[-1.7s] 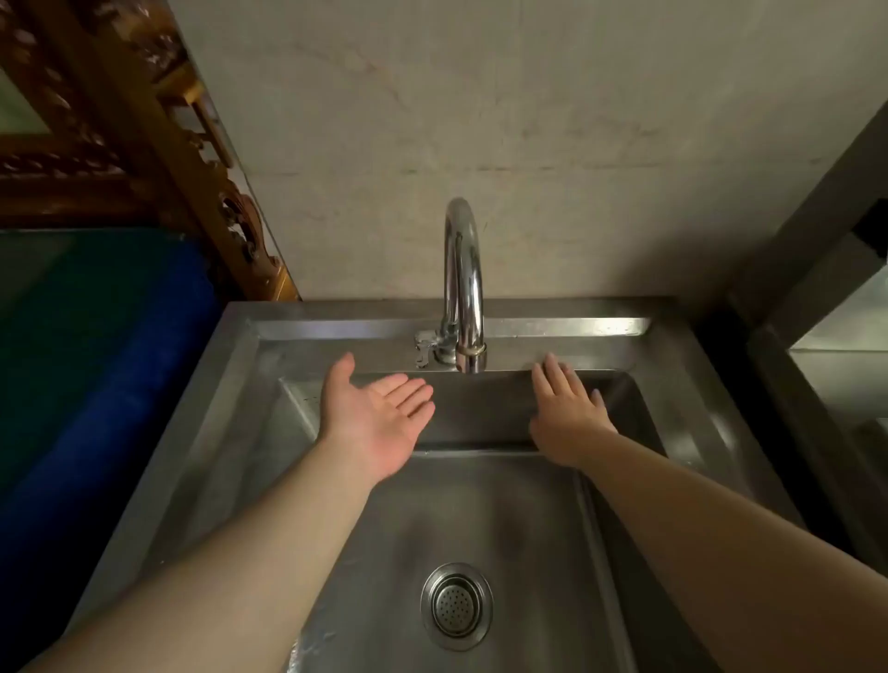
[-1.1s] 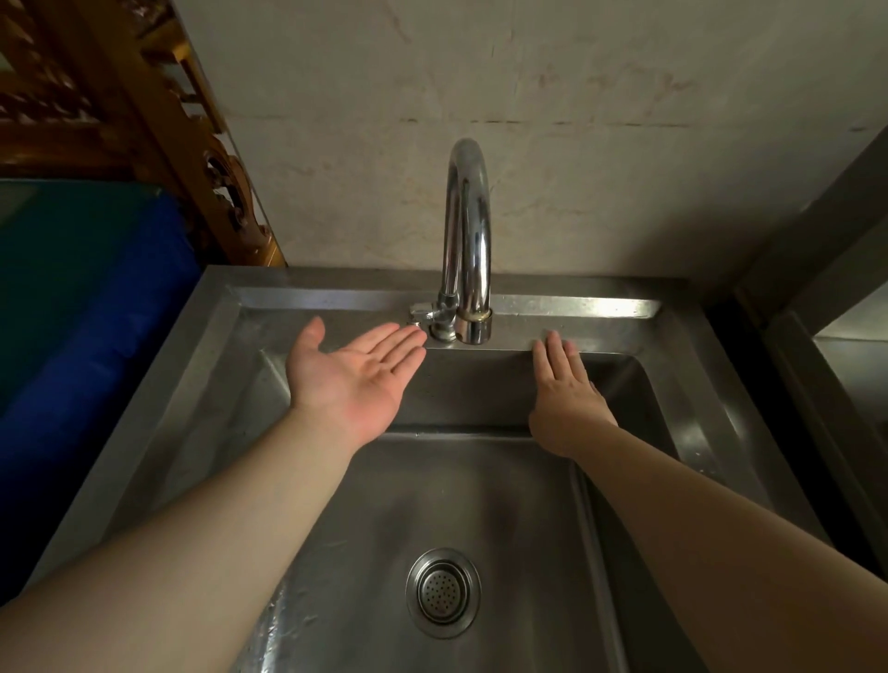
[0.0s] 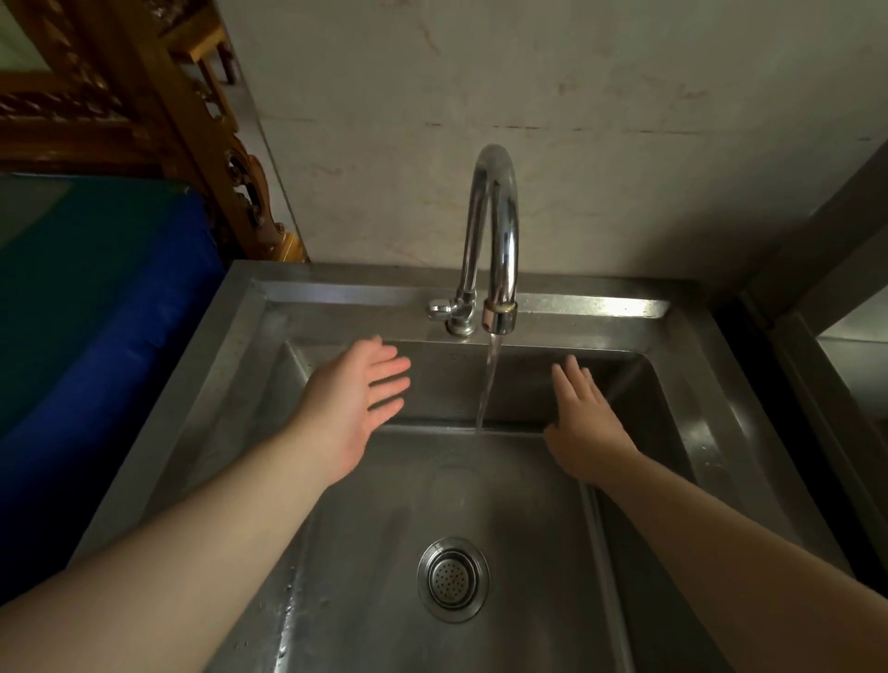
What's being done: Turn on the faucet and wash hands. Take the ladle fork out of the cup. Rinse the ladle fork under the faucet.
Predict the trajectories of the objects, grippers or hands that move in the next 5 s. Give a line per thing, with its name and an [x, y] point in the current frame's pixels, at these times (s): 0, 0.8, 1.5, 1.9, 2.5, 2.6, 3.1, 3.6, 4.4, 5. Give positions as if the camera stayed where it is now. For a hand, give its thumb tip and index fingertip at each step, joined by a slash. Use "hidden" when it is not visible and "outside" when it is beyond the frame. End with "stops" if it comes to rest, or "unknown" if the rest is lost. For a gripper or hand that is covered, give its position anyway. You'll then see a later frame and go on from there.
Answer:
twisted metal ladle fork: hidden hidden outside outside outside outside outside outside [397, 464] [633, 445]
left hand: [378, 343]/[401, 352] outside outside outside outside outside outside unknown
right hand: [555, 426]/[556, 362] outside outside outside outside outside outside outside [480, 436]/[428, 459] [682, 453]/[657, 449]

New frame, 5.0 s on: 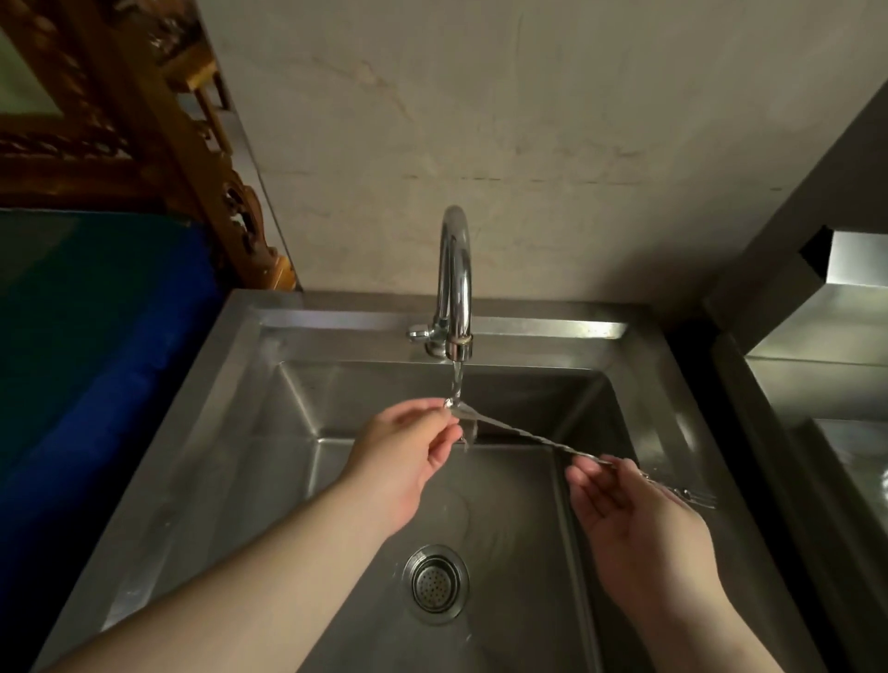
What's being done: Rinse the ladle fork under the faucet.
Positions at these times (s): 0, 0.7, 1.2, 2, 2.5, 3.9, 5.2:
twisted metal ladle fork: [576, 452] [466, 426] [478, 499] [460, 411] [435, 397] [462, 446] [457, 534]
left hand: [449, 416]/[449, 406] [461, 396]/[466, 396] [444, 376]/[450, 380] [437, 358]/[442, 361] [411, 358]/[414, 364] [465, 451]/[473, 454] [427, 491]/[434, 482]
right hand: [618, 459]/[596, 455] [462, 408]/[446, 410] [449, 400]/[441, 428] [455, 407]/[447, 429] [443, 402]/[448, 438] [462, 385]/[456, 389] [462, 539]/[458, 549]

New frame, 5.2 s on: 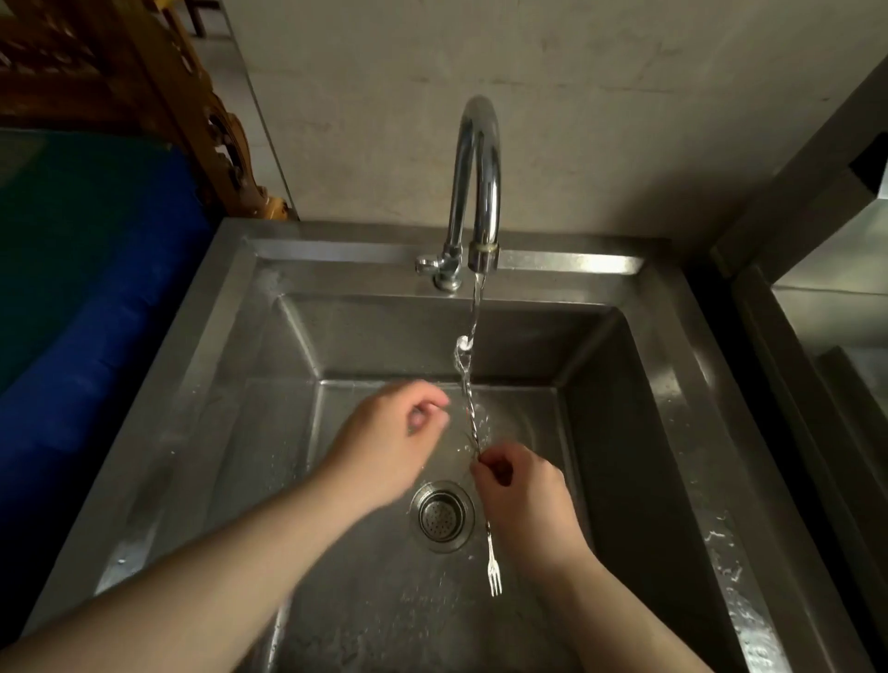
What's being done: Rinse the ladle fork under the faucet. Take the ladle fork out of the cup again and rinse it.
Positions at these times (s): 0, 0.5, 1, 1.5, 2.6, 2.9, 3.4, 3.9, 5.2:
twisted metal ladle fork: [479, 455] [493, 520] [504, 516] stops
left hand: [443, 417]/[450, 408] [283, 448]/[278, 413] [297, 439]/[286, 409] [293, 439]/[285, 416] outside unknown
right hand: [478, 465]/[475, 474] [490, 524]/[488, 526] [508, 517]/[507, 518] [513, 519]/[511, 522] [85, 632]/[51, 636] outside outside outside outside

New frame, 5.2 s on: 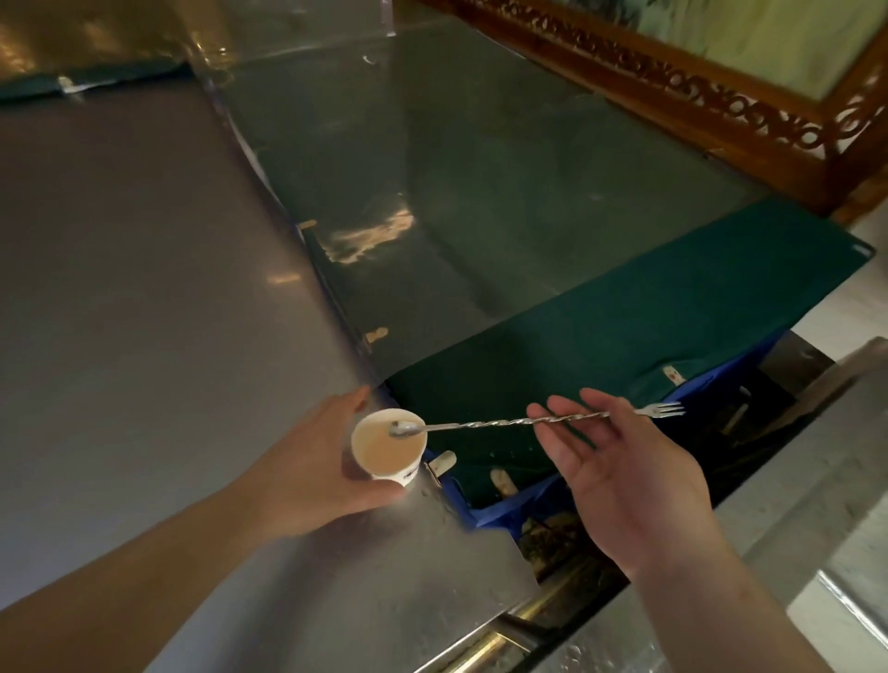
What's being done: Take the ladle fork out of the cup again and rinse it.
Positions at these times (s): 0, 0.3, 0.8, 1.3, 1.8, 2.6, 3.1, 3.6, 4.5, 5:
twisted metal ladle fork: [534, 420] [741, 461] outside outside outside outside outside outside outside outside
left hand: [410, 494]/[389, 405] [471, 426]/[504, 409] outside outside outside outside outside outside outside outside
right hand: [592, 402]/[566, 394] [789, 462]/[761, 433] outside outside outside outside outside outside outside outside

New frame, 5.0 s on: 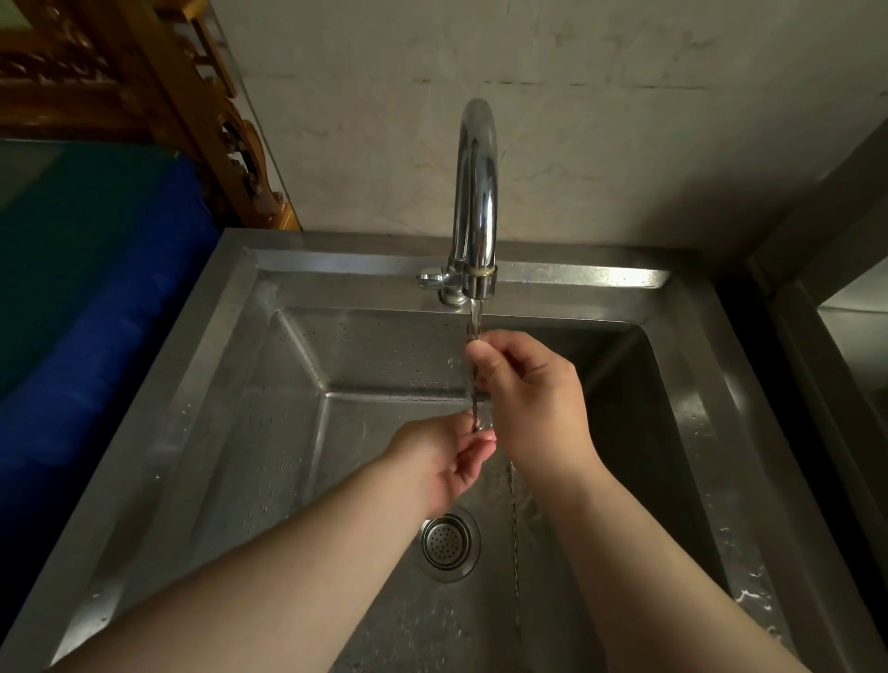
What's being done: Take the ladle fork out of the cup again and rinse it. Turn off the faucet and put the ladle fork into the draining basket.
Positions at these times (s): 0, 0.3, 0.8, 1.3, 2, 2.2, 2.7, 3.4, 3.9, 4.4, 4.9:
twisted metal ladle fork: [476, 416] [438, 436] [456, 449] [469, 500] [487, 542] [487, 544] [485, 553] stops
left hand: [481, 418]/[482, 422] [441, 390]/[439, 387] [462, 409]/[463, 405] [287, 455]/[284, 416] [287, 453]/[286, 436] [287, 454]/[285, 438] [287, 449]/[286, 440] [285, 451]/[283, 440] [288, 450]/[286, 439] [297, 465]/[285, 436] [470, 547]/[463, 540]
right hand: [477, 345]/[467, 350] [504, 385]/[504, 384] [449, 462]/[452, 467] [473, 505]/[466, 519] [503, 559]/[492, 553] [502, 556]/[494, 552] [410, 489]/[412, 479] [401, 335]/[407, 289] [404, 354]/[407, 313] [448, 419]/[452, 395] [523, 546]/[524, 549]

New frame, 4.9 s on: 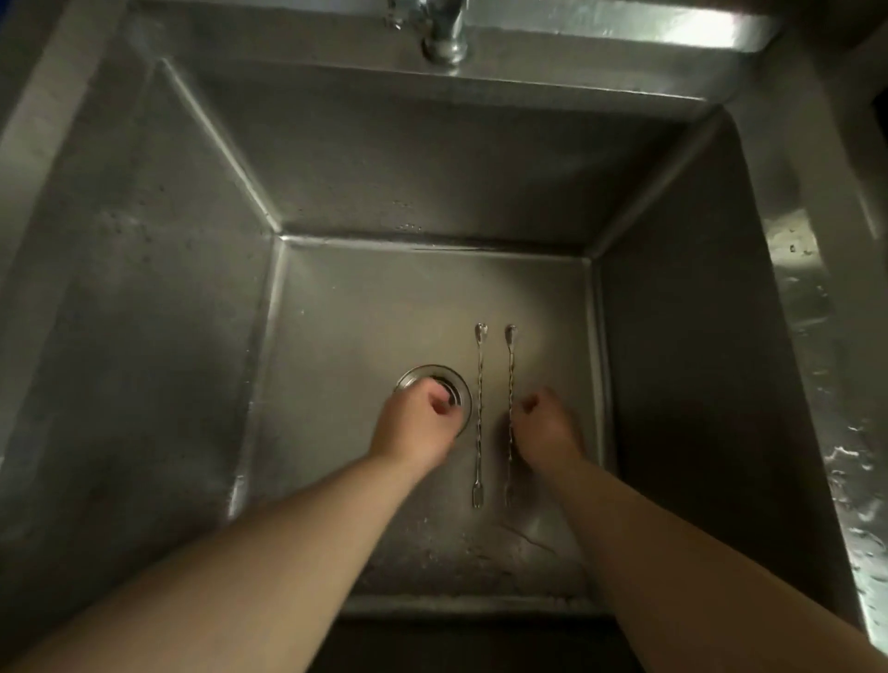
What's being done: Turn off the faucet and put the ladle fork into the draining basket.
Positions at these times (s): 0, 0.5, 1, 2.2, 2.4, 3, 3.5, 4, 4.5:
twisted metal ladle fork: [511, 412] [512, 412] [504, 428] hidden hidden hidden outside outside outside
twisted metal ladle fork: [479, 413] [476, 414] [451, 412] outside hidden hidden outside outside outside
left hand: [458, 408]/[451, 402] [474, 438]/[467, 446] [444, 447]/[436, 447] unknown
right hand: [521, 410]/[522, 413] [522, 425]/[516, 428] [504, 444]/[506, 446] unknown

